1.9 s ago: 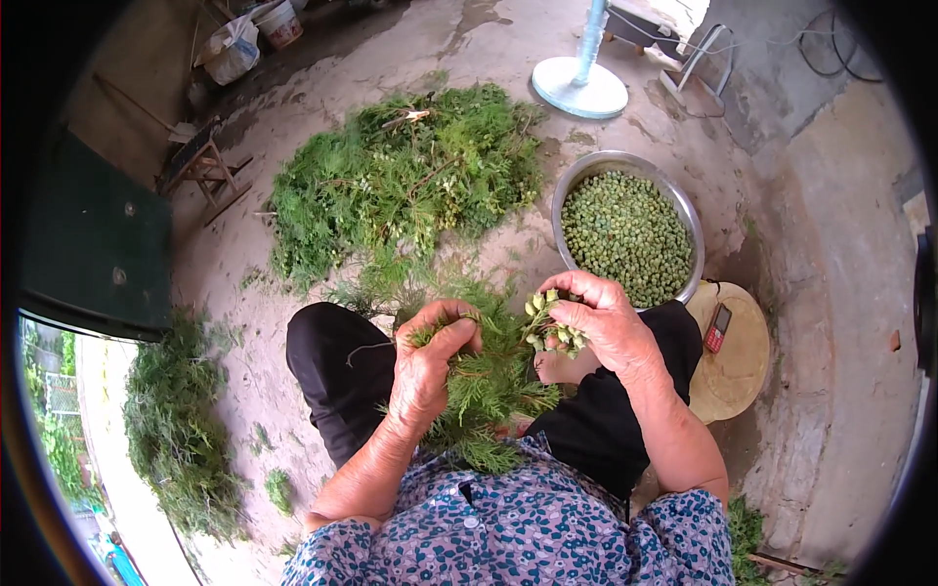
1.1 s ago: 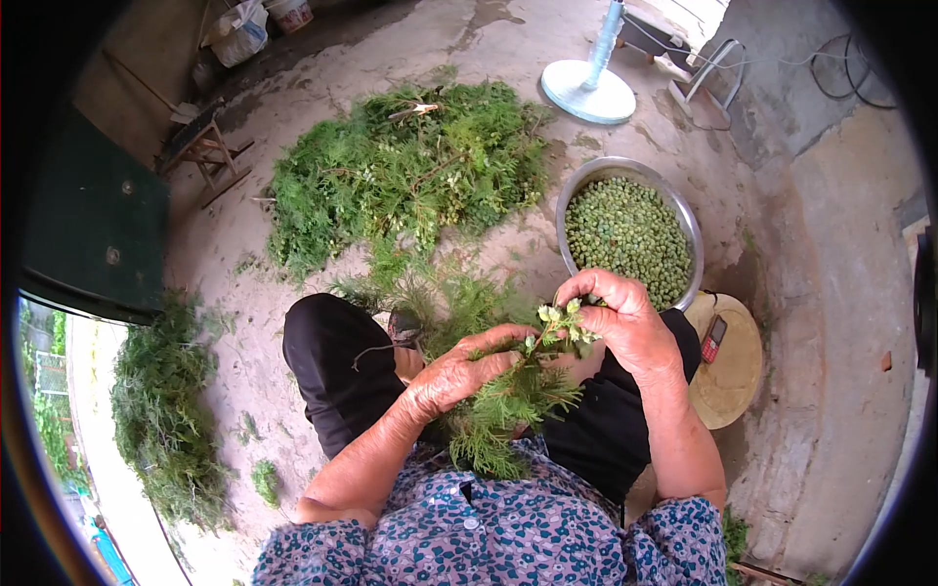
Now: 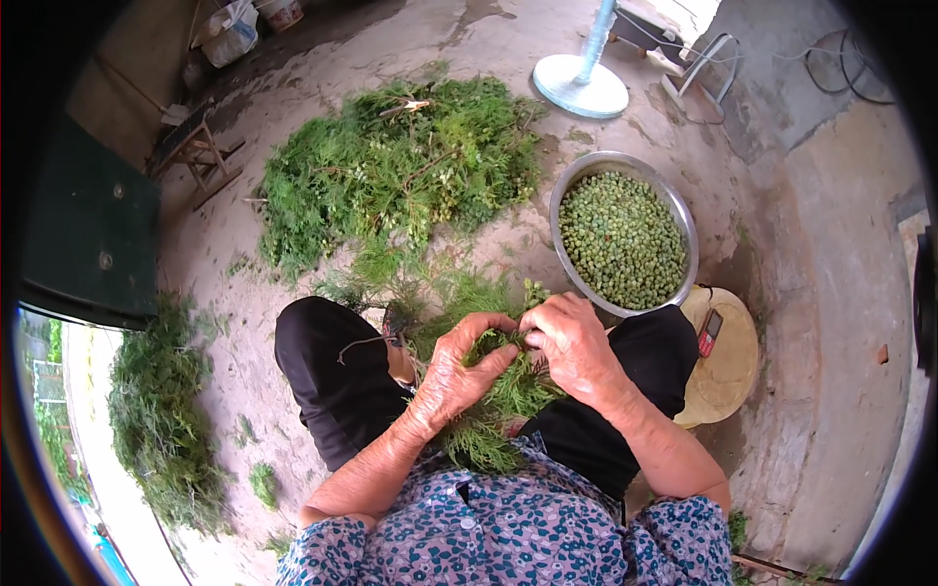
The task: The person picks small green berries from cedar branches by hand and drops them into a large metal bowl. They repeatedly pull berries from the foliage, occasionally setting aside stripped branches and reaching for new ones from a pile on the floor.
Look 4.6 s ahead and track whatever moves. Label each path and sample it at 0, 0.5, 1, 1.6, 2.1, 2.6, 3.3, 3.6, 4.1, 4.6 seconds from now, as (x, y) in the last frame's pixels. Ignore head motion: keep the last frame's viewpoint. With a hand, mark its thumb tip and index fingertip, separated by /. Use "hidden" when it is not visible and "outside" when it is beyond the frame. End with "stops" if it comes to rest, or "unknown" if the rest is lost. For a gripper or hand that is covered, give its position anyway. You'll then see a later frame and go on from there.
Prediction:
green cedar branch: (503, 391) (498, 357) (528, 309) (522, 344) (501, 345) (493, 318) (500, 323) (512, 332) (526, 344) (526, 339)
left hand: (510, 355)/(509, 328) (482, 336)/(479, 294) (504, 278)/(492, 237) (485, 300)/(474, 283) (469, 303)/(466, 292) (469, 296)/(465, 281) (475, 292)/(479, 278) (483, 311)/(488, 292) (496, 321)/(497, 315) (517, 320)/(515, 310)
right hand: (538, 333)/(536, 323) (671, 245)/(674, 219) (542, 325)/(564, 281) (576, 329)/(583, 290) (520, 318)/(528, 295) (487, 331)/(498, 301) (524, 296)/(524, 284) (552, 266)/(537, 256) (595, 261)/(589, 259) (543, 307)/(549, 281)

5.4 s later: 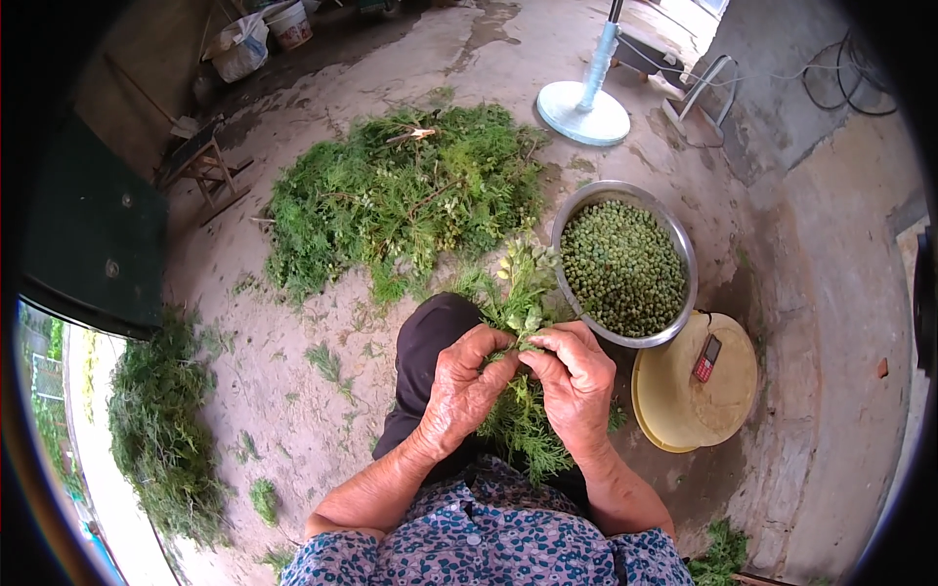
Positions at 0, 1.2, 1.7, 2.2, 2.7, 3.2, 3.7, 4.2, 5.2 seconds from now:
handful of green berries: hidden (578, 331) (589, 326) (575, 342) (561, 357) (546, 350) (547, 353) (539, 351) (651, 295)
left hand: (512, 353)/(511, 348) (522, 364)/(523, 351) (523, 363)/(518, 350) (529, 366)/(517, 346) (522, 376)/(521, 361) (519, 374)/(516, 370) (507, 359)/(507, 353) (490, 344)/(492, 338) (503, 405)/(501, 389)
right hand: (529, 353)/(535, 333) (598, 324)/(588, 311) (592, 319)/(581, 321) (548, 359)/(552, 345) (568, 336)/(550, 334) (556, 339)/(549, 331) (523, 350)/(525, 333) (511, 355)/(512, 336) (667, 262)/(650, 264)

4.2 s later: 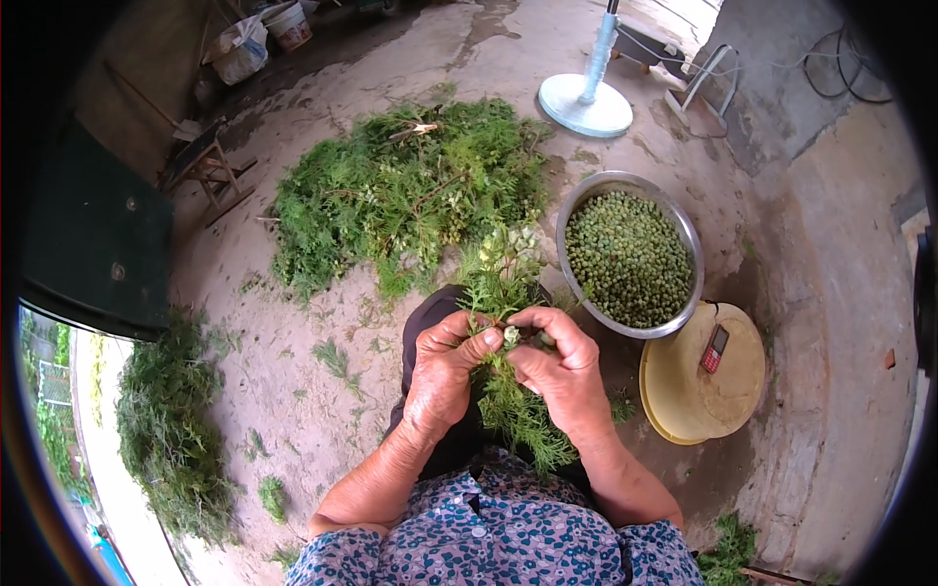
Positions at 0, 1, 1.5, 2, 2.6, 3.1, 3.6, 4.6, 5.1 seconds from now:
green cedar branch: (511, 366) (525, 354) (521, 346) (505, 354) (481, 342) (480, 346) (487, 363) stops
handful of green berries: (544, 340) (656, 282) hidden hidden hidden hidden hidden hidden hidden
left hand: (495, 333)/(496, 327) (508, 395)/(506, 379) (525, 426)/(526, 401) (467, 400)/(457, 384) (448, 331)/(437, 325) (462, 321)/(446, 310) (460, 320)/(453, 324) (462, 322)/(460, 314) (463, 309)/(458, 314)
right hand: (515, 343)/(516, 325) (672, 249)/(655, 251) (729, 238)/(732, 235) (559, 286)/(559, 268) (473, 370)/(467, 344) (468, 379)/(466, 358) (474, 307)/(470, 295) (510, 285)/(506, 279) (490, 282)/(493, 260)

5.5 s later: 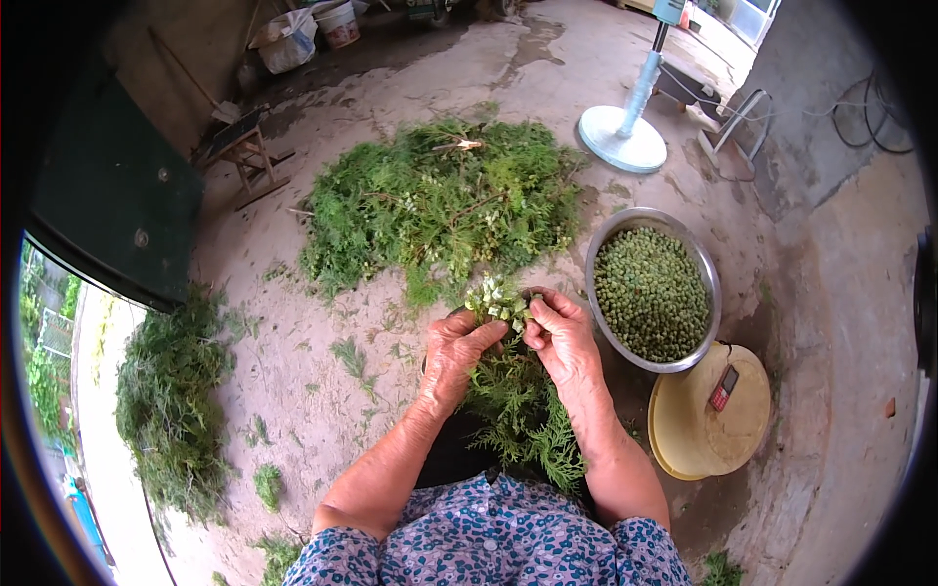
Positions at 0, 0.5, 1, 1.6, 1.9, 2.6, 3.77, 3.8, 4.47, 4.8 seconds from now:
left hand: (500, 327)/(496, 338) (496, 322)/(491, 336) (496, 328)/(492, 336) (497, 326)/(494, 334) (498, 329)/(487, 343) (495, 330)/(491, 341) (509, 325)/(503, 311) (509, 325)/(505, 308) (505, 329)/(512, 307) (505, 330)/(516, 306)
right hand: (534, 303)/(529, 294) (554, 297)/(552, 292) (543, 303)/(535, 301) (564, 294)/(558, 288) (515, 315)/(513, 302) (507, 328)/(508, 308) (638, 281)/(634, 269) (621, 291)/(618, 276) (589, 299)/(586, 290) (539, 333)/(539, 315)

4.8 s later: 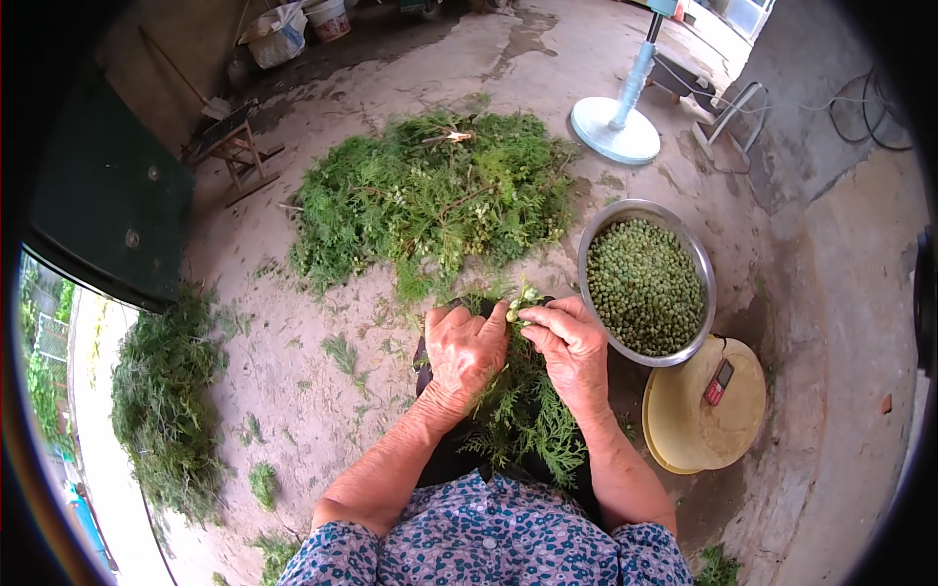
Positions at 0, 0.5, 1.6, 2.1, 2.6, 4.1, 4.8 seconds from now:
left hand: (495, 327)/(505, 303) (501, 333)/(512, 312) (511, 338)/(505, 319) (508, 345)/(507, 334) (506, 357)/(508, 347) (496, 332)/(490, 346) (493, 337)/(491, 345)
right hand: (529, 331)/(529, 312) (527, 335)/(531, 303) (700, 264)/(692, 263) (594, 295)/(583, 290) (524, 312)/(528, 310) (560, 297)/(556, 298) (547, 315)/(541, 317)

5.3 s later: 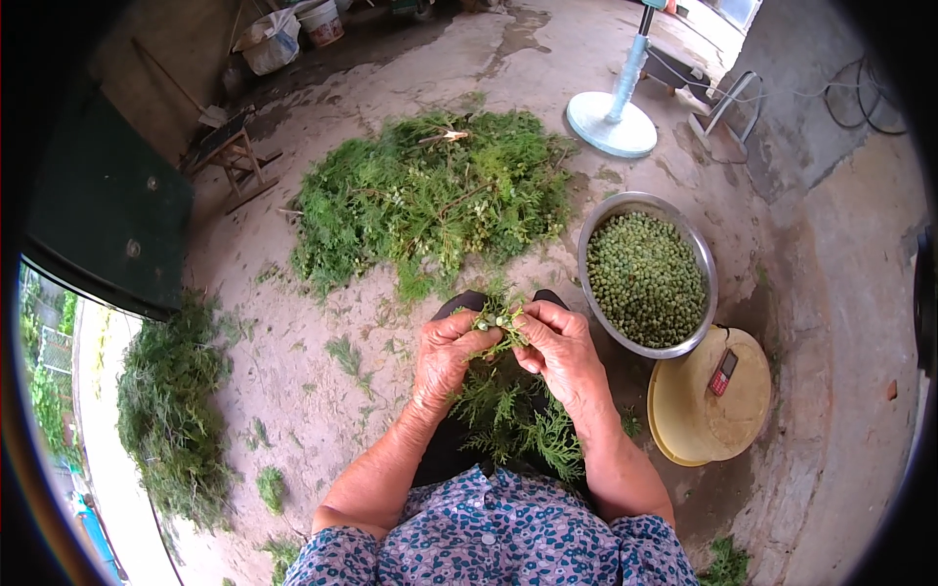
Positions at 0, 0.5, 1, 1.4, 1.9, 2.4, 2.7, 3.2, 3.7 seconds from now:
green cedar branch: (516, 396) (519, 394) (517, 396) (516, 400) (516, 401) (517, 389) (518, 383) (525, 387) (495, 359)
handful of green berries: hidden (571, 318) (534, 334) (536, 336) (537, 339) (618, 299) hidden hidden hidden
left hand: (494, 336)/(497, 332) (497, 335)/(495, 342) (506, 339)/(502, 338) (509, 340)/(502, 340) (511, 336)/(508, 330) (492, 325)/(494, 336) (486, 332)/(487, 338) (476, 327)/(479, 328) (420, 263)/(428, 268)
right hand: (520, 317)/(511, 319) (568, 306)/(565, 297) (535, 314)/(532, 311) (512, 330)/(517, 310) (514, 334)/(518, 317) (621, 279)/(616, 276) (705, 246)/(690, 252) (724, 277)/(726, 272) (585, 309)/(578, 279)

